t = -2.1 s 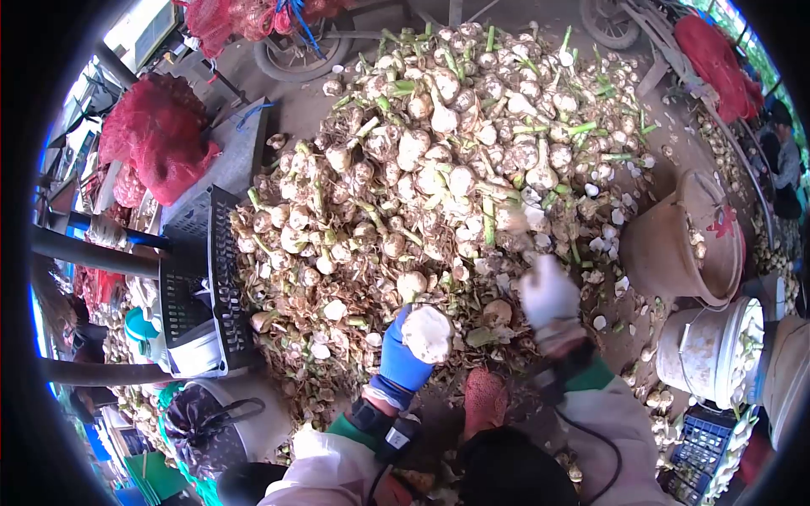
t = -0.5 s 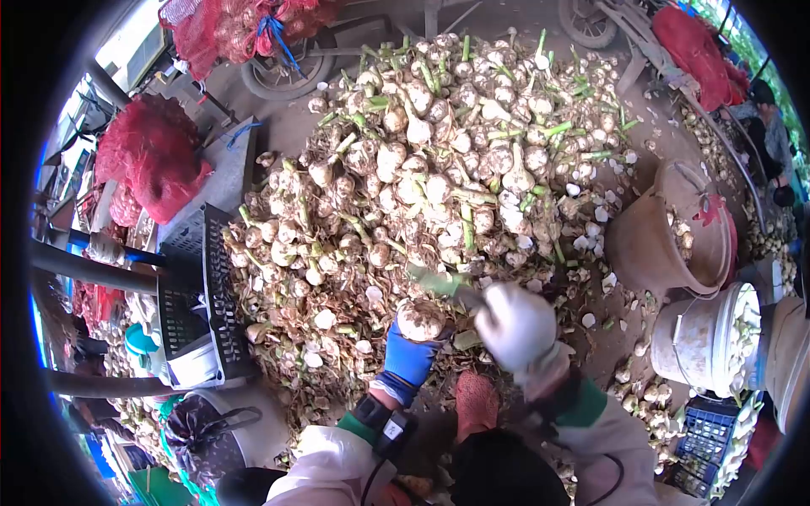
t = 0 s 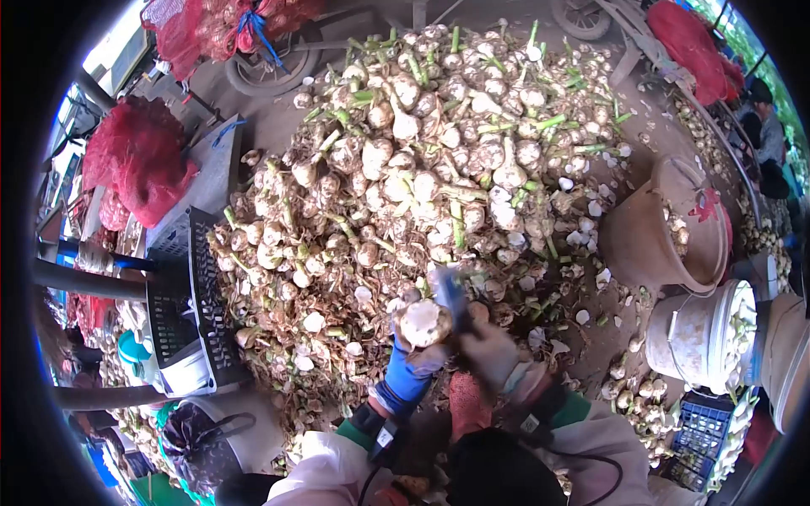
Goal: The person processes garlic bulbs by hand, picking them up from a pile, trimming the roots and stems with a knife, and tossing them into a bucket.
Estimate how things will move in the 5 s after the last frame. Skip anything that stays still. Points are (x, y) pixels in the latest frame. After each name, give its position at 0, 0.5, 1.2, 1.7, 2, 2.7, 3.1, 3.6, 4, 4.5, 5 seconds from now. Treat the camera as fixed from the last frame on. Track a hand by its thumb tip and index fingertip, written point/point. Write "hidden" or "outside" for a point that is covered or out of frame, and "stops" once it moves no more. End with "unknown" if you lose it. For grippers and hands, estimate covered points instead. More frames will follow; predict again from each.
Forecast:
cleaver knife: (452, 299) (563, 297) (481, 288) (496, 282) (480, 286) (503, 294) (558, 326) (526, 294) (479, 292) (515, 289) (520, 335)
garlic bulb: (423, 323) (528, 373) hidden hidden hidden hidden hidden hidden hidden hidden hidden
garlic bulb: hidden hidden (432, 323) (431, 341) (426, 338) (444, 343) (514, 350) hidden hidden hidden hidden
garlic bulb: hidden hidden hidden hidden hidden hidden hidden (490, 328) (439, 326) (445, 324) (467, 340)
left hand: (441, 340)/(433, 317) (510, 369)/(512, 341) (459, 335)/(448, 318) (454, 352)/(430, 312) (455, 357)/(447, 335) (447, 357)/(446, 332) (518, 374)/(519, 348) (498, 338)/(495, 316) (458, 343)/(443, 313) (466, 340)/(444, 303) (486, 352)/(489, 337)
right hand: (469, 325)/(470, 320) (564, 335)/(562, 331) (496, 318)/(503, 311) (499, 316)/(502, 314) (480, 331)/(487, 328) (490, 333)/(481, 329) (554, 363)/(551, 356) (521, 327)/(515, 318) (504, 320)/(511, 311) (500, 326)/(500, 319) (525, 361)/(525, 350)

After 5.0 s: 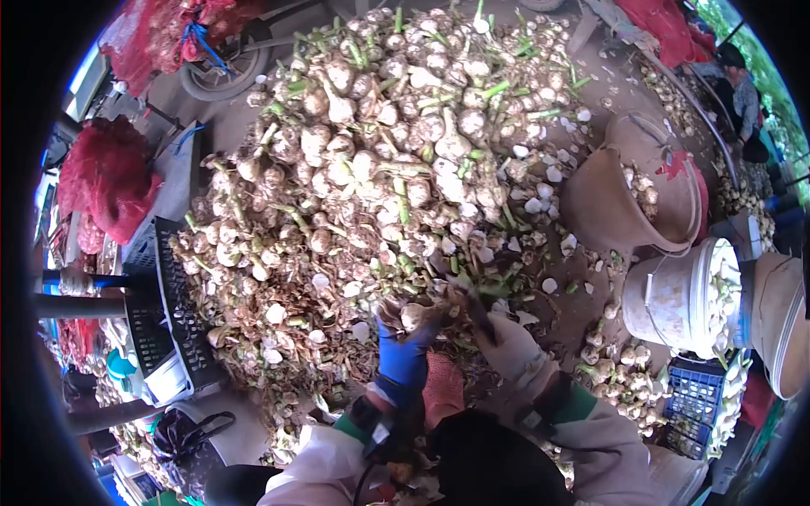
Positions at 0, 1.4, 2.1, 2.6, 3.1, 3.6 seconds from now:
cleaver knife: (473, 307) (625, 186) (480, 312) (431, 295) (366, 356) (420, 258)
garlic bulb: hidden hidden hidden (375, 341) (392, 324) (380, 328)
left hand: (437, 328)/(439, 312) (358, 366)/(368, 355) (400, 337)/(400, 322) (384, 351)/(379, 327) (380, 343)/(384, 323) (393, 339)/(376, 312)
right hand: (481, 334)/(481, 323) (617, 228)/(622, 217) (486, 335)/(484, 328) (440, 321)/(441, 311) (418, 328)/(414, 314) (418, 299)/(412, 293)

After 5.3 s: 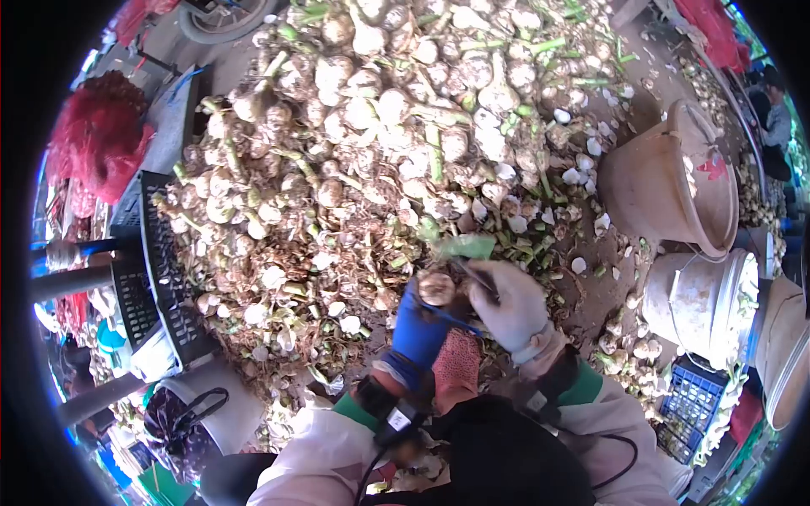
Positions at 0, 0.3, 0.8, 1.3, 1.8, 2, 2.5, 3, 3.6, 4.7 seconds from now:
cleaver knife: (463, 259) (374, 333) (458, 255) (553, 249) (446, 253) (456, 254) (438, 241) (466, 247) (492, 256) (365, 338)
garlic bulb: (435, 288) (403, 284) (419, 283) (522, 349) hidden hidden hidden hidden hidden hidden
garlic bulb: hidden hidden hidden hidden (446, 300) (419, 296) (412, 302) (460, 314) (489, 352) hidden
left hand: (442, 301)/(436, 269) (404, 302)/(416, 284) (432, 308)/(410, 272) (505, 345)/(511, 324) (459, 311)/(449, 279) (442, 323)/(436, 287) (421, 295)/(418, 282) (481, 334)/(470, 286) (489, 363)/(487, 342) (405, 296)/(394, 268)
right hand: (480, 282)/(479, 263) (439, 322)/(433, 306) (467, 281)/(461, 280) (551, 287)/(549, 279) (466, 296)/(460, 282) (484, 275)/(488, 267) (481, 265)/(484, 260) (468, 287)/(468, 277) (510, 282)/(514, 281) (428, 317)/(425, 303)

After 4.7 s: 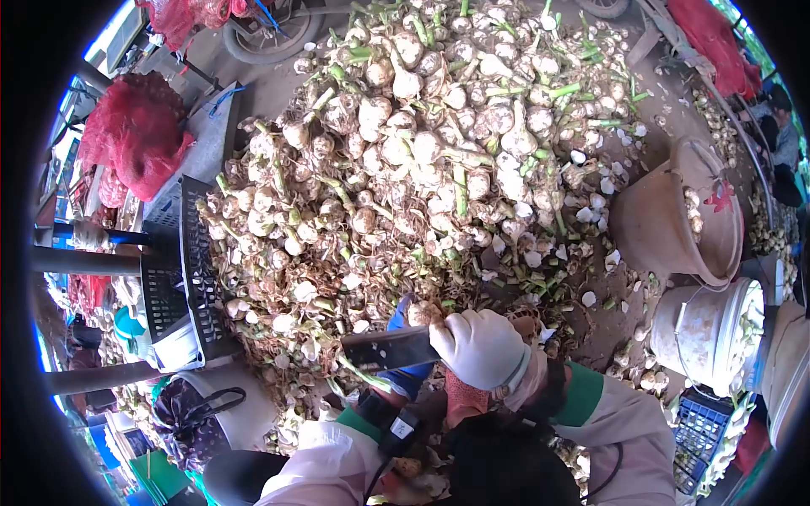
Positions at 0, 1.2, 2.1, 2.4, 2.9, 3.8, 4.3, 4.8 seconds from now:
cleaver knife: (390, 348) (614, 296) (546, 366) hidden hidden (650, 409) (662, 460) (687, 382)
handful of garlic root trimmings: hidden (533, 316) (284, 386) (183, 467) outside hidden hidden hidden
left hand: (427, 317)/(419, 291) (541, 364)/(555, 347) (278, 412)/(277, 388) (186, 479)/(174, 457) outside outside unknown
right hand: (447, 333)/(446, 321) (597, 327)/(598, 315) (541, 396)/(536, 388) (543, 436)/(539, 421) (617, 420)/(613, 408) (635, 420)/(625, 416) (636, 485)/(639, 471) (669, 425)/(671, 407)

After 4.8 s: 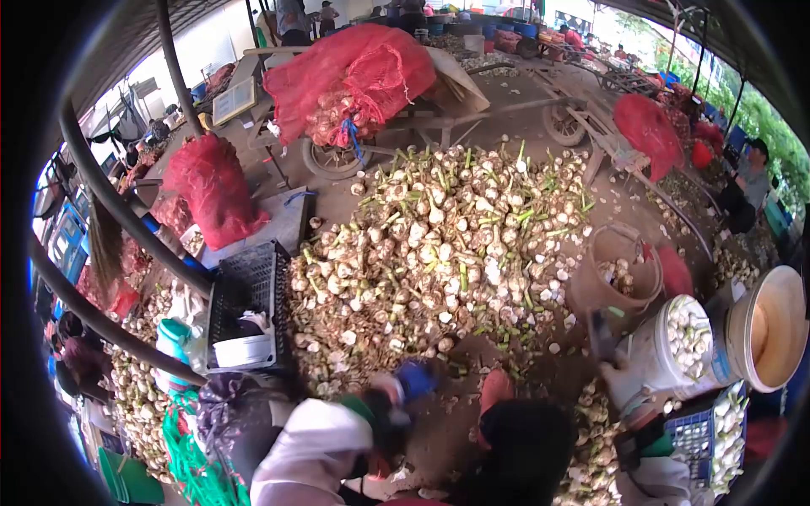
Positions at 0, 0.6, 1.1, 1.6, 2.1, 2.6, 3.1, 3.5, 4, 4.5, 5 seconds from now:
cleaver knife: (601, 338) (521, 301) (578, 341) (590, 342) (551, 257) (459, 290) (519, 258) (537, 296) (509, 261) (495, 285) (464, 289)
garlic bulb: hidden hidden hidden hidden (497, 254) (476, 289) (489, 289) (495, 300) hidden hidden hidden
garlic bulb: hidden hidden hidden hidden hidden hidden hidden hidden (483, 280) (500, 298) (476, 289)
left hand: (433, 382)/(432, 383) (450, 394)/(449, 393) (445, 347)/(448, 336) (338, 53)/(353, 41) (516, 274)/(500, 250) (476, 288)/(483, 287) (494, 302)/(491, 283) (506, 313)/(506, 305) (488, 281)/(486, 281) (488, 308)/(488, 297) (484, 291)/(482, 289)
right hand: (602, 367)/(601, 360) (522, 320)/(521, 319) (574, 361)/(577, 358) (594, 372)/(597, 371) (553, 285)/(558, 279) (495, 292)/(493, 284) (511, 280)/(507, 277) (541, 315)/(540, 315) (514, 281)/(517, 279) (503, 303)/(495, 306) (494, 296)/(497, 287)

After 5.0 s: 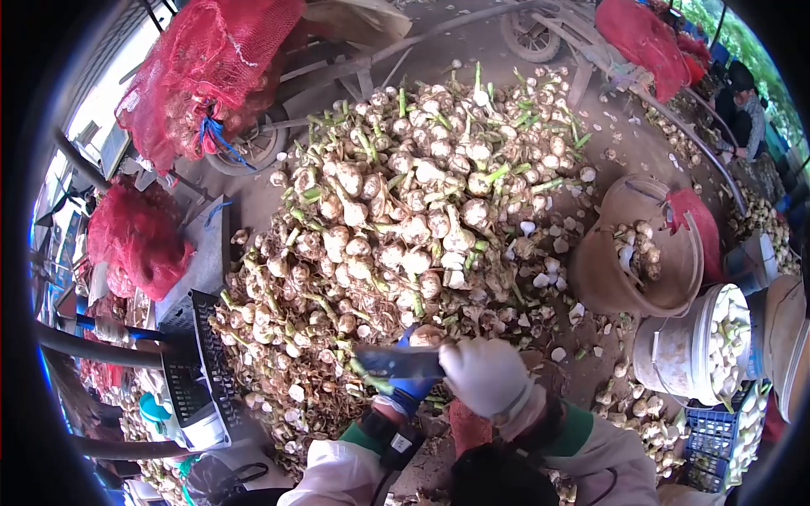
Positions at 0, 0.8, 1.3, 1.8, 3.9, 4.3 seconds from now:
cleaver knife: (399, 362) (475, 315) (471, 299) (467, 295) (401, 375) (495, 301)
left hand: (438, 342)/(437, 331) (323, 244)/(320, 227) (460, 366)/(445, 337) (425, 350)/(423, 335) (419, 351)/(436, 346) (449, 362)/(429, 342)
right hand: (451, 362)/(454, 348) (482, 344)/(484, 342) (487, 319)/(495, 320) (486, 332)/(488, 329) (446, 373)/(445, 361) (493, 339)/(493, 333)

